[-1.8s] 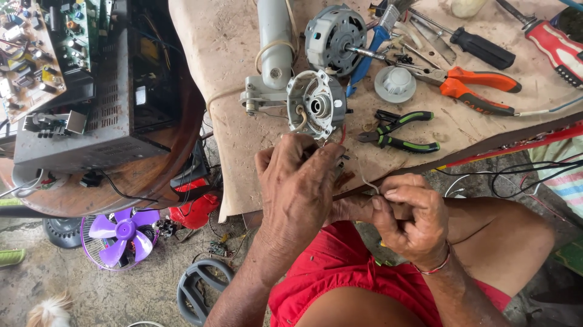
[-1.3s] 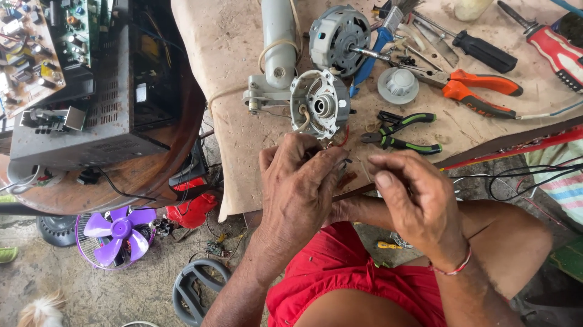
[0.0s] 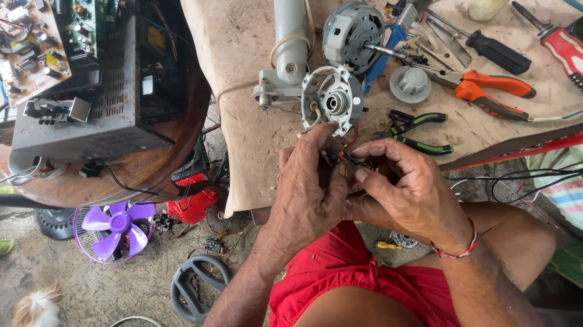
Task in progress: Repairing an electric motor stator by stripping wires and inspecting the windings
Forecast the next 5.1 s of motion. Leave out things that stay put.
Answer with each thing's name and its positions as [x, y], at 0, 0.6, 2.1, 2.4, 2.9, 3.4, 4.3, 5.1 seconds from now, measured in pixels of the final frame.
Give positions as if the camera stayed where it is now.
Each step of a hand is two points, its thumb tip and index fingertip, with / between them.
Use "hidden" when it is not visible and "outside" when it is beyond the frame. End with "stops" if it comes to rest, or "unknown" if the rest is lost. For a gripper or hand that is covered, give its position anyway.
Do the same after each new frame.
motor stator with copper windings: [333, 165] [334, 166] [332, 165] [334, 168] [333, 167] [348, 158] [343, 165] [343, 163]
green and black cutting pliers: [408, 131] [408, 131] [408, 131] [408, 131] [408, 131] [408, 131] [408, 131] [431, 134]
left hand: [336, 171]/[332, 129] [337, 170]/[342, 134] [342, 159]/[349, 146] [341, 159]/[346, 148] [339, 160]/[340, 124] [350, 157]/[356, 134] [349, 161]/[353, 141] [347, 160]/[343, 153]
right hand: [358, 172]/[354, 158] [360, 160]/[354, 160] [359, 156]/[366, 156] [372, 169]/[372, 152] [371, 157]/[370, 149] [363, 163]/[369, 141] [431, 156]/[436, 135] [415, 151]/[439, 120]

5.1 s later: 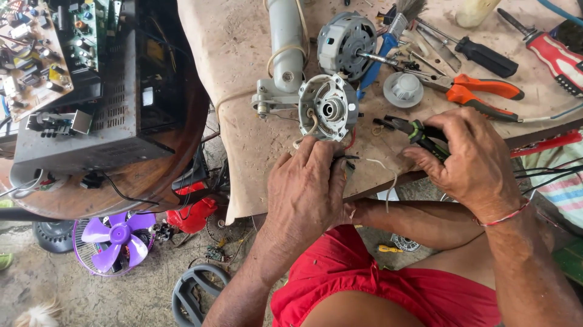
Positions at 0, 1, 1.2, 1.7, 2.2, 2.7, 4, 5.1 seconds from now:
motor stator with copper windings: [337, 165] [334, 164] [334, 166] [333, 167] [333, 165] [327, 165] [322, 172] [326, 173]
green and black cutting pliers: [421, 134] [360, 178] [358, 175] [365, 172] [369, 164] [422, 118] stops
left hand: [341, 162]/[337, 155] [341, 159]/[338, 152] [341, 159]/[339, 151] [342, 160]/[342, 152] [341, 161]/[338, 153] [321, 176]/[322, 137] [330, 166]/[319, 145] [336, 167]/[320, 140]
right hand: [407, 151]/[429, 121] [356, 196]/[358, 184] [353, 195]/[359, 183] [358, 186]/[366, 187] [358, 176]/[369, 184] [409, 132]/[430, 104] [350, 163]/[351, 162] [357, 168]/[355, 163]

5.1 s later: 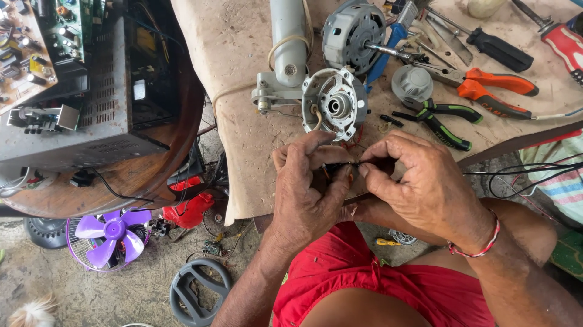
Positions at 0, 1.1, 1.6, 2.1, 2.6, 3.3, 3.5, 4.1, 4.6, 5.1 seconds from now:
green and black cutting pliers: [437, 118] [445, 127] [383, 177] [374, 175] [374, 177] [373, 175] [373, 171] [437, 130] [430, 140] [373, 171]
right hand: [368, 169]/[366, 163] [425, 139]/[451, 104] [389, 200]/[393, 149] [378, 196]/[383, 150] [376, 198]/[379, 153] [370, 190]/[371, 159] [366, 183]/[369, 159] [429, 144]/[445, 106] [424, 158]/[439, 111] [380, 186]/[382, 139]

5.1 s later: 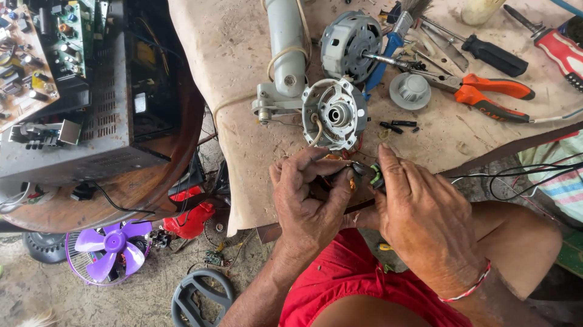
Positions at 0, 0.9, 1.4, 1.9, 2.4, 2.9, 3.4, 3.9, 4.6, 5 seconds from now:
green and black cutting pliers: [375, 177] [370, 178] [429, 148] [430, 147] [486, 173] [404, 262] [385, 188] [372, 180] stops
left hand: [347, 172]/[323, 154] [347, 174]/[325, 159] [343, 174]/[331, 167] [346, 173]/[325, 165] [331, 190]/[317, 155] [337, 176]/[313, 156] [340, 171]/[317, 155] [339, 171]/[318, 159] [340, 171]/[320, 164] [339, 172]/[325, 164]
right hand: [382, 192]/[383, 145] [380, 201]/[370, 162] [416, 159]/[430, 133] [426, 165]/[440, 116] [487, 158]/[478, 146] [435, 285]/[365, 231] [388, 206]/[386, 162] [378, 198]/[369, 151] [380, 204]/[369, 169] [388, 214]/[371, 168]

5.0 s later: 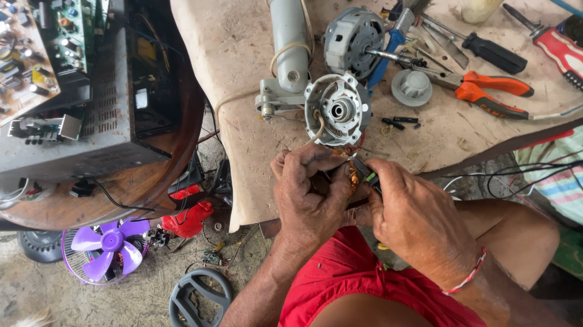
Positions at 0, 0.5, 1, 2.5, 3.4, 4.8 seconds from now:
motor stator with copper windings: [332, 176] [333, 173] [326, 172] [332, 171] [352, 173] [346, 164]
green and black cutting pliers: [370, 177] [419, 145] [440, 116] stops
left hand: [340, 167]/[326, 159] [338, 176]/[318, 147] [326, 174]/[308, 144] [301, 196]/[287, 172] [369, 179]/[361, 155] [365, 176]/[364, 170]
right hand: [387, 209]/[371, 164] [407, 155]/[427, 122] [374, 160]/[372, 152] [410, 149]/[413, 149] [401, 211]/[408, 213] [415, 143]/[412, 127]

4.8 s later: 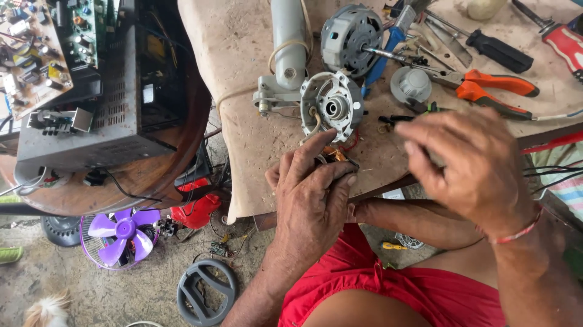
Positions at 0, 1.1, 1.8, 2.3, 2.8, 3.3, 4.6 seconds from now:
flat metal utility blade: [452, 45] [452, 45] [440, 37] [466, 26] [438, 127] [373, 174] [368, 180]
left hand: [354, 175]/[353, 169] [348, 171]/[350, 168] [342, 179]/[348, 173] [342, 184]/[345, 174] stops
right hand: [406, 142]/[404, 127] [405, 150]/[402, 158] [453, 61]/[472, 47] [502, 37]/[482, 21] [462, 147]/[431, 137] [381, 197]/[390, 192] [383, 198]/[359, 173]

